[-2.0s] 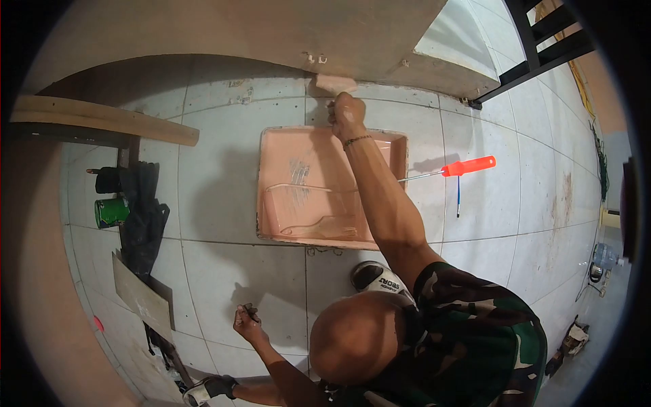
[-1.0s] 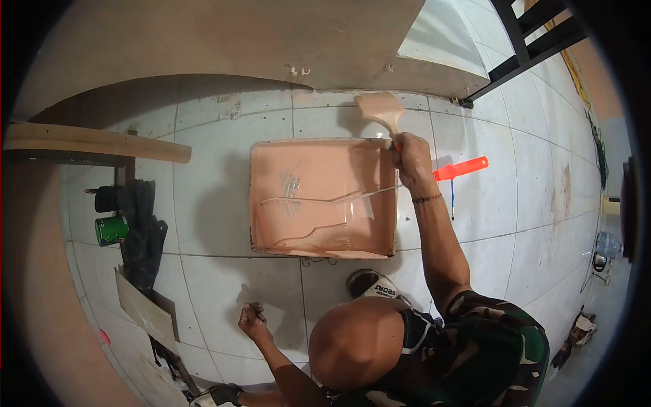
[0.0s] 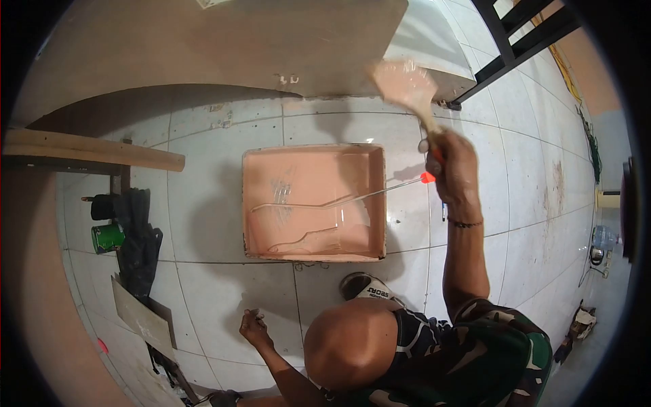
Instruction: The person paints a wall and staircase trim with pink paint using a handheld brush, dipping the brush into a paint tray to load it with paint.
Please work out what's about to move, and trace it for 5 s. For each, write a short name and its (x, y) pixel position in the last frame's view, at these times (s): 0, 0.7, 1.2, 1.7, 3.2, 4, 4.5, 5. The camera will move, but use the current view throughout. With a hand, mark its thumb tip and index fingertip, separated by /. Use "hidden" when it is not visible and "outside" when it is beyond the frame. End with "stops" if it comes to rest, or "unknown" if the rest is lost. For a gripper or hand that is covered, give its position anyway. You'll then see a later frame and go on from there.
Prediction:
paint brush with orange-tipped handle: (415, 98) (443, 91) (433, 102) (448, 116) (385, 105) (291, 110) (324, 106) (415, 113)
right hand: (440, 129)/(428, 134) (457, 120)/(448, 124) (442, 107)/(438, 109) (461, 127)/(455, 130) (392, 113)/(385, 120) (302, 119)/(297, 122) (336, 113)/(331, 115) (422, 125)/(417, 127)

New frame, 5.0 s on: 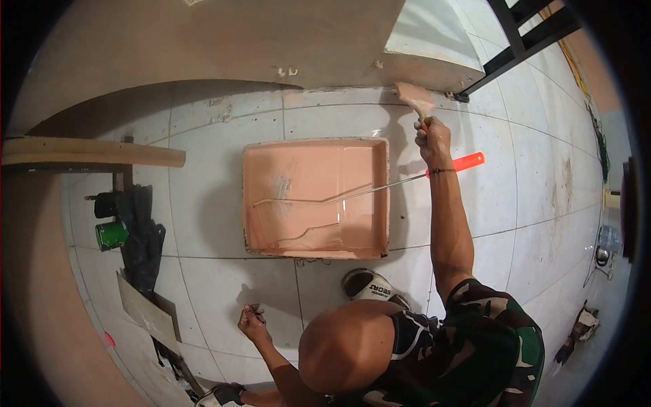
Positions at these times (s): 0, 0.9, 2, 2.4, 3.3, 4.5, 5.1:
paint brush with orange-tipped handle: (420, 105) (467, 102) (474, 87) (491, 111) (417, 142) (358, 224) (354, 219)
left hand: (245, 304)/(258, 307) (251, 299)/(263, 303) (251, 299)/(262, 303) (254, 294)/(265, 299) (270, 280)/(274, 283) (322, 263)/(319, 257) (337, 256)/(323, 243)
right hand: (427, 117)/(422, 119) (477, 112)/(474, 114) (485, 98)/(480, 99) (502, 126)/(497, 128) (450, 173)/(441, 172) (386, 238)/(391, 237) (383, 229)/(394, 232)

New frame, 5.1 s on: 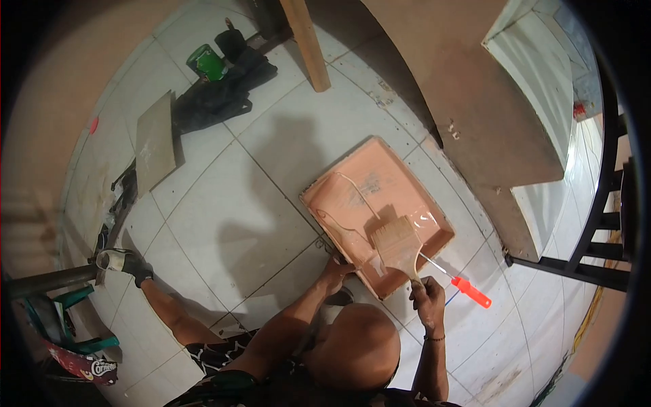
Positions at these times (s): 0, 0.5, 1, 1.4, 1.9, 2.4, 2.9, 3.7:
paint brush with orange-tipped handle: (404, 257) (395, 258) (349, 233) (327, 220) (298, 192) (261, 173) (37, 161) hidden
pink paint tray: (376, 214) (363, 212) (306, 190) (268, 189) (242, 185) (203, 178) (38, 183) hidden
paint roller frame with orange handle: (425, 258) (414, 252) (373, 204) (336, 174) (307, 158) (265, 131) (78, 52) hidden
left hand: (359, 268)/(354, 249) (346, 266)/(341, 252) (302, 258)/(299, 242) (277, 247)/(278, 231) (261, 236)/(262, 226) (224, 240)/(224, 231) unknown
right hand: (416, 281)/(416, 290) (414, 285)/(411, 288) (374, 250)/(380, 247) (364, 237)/(379, 212) unknown

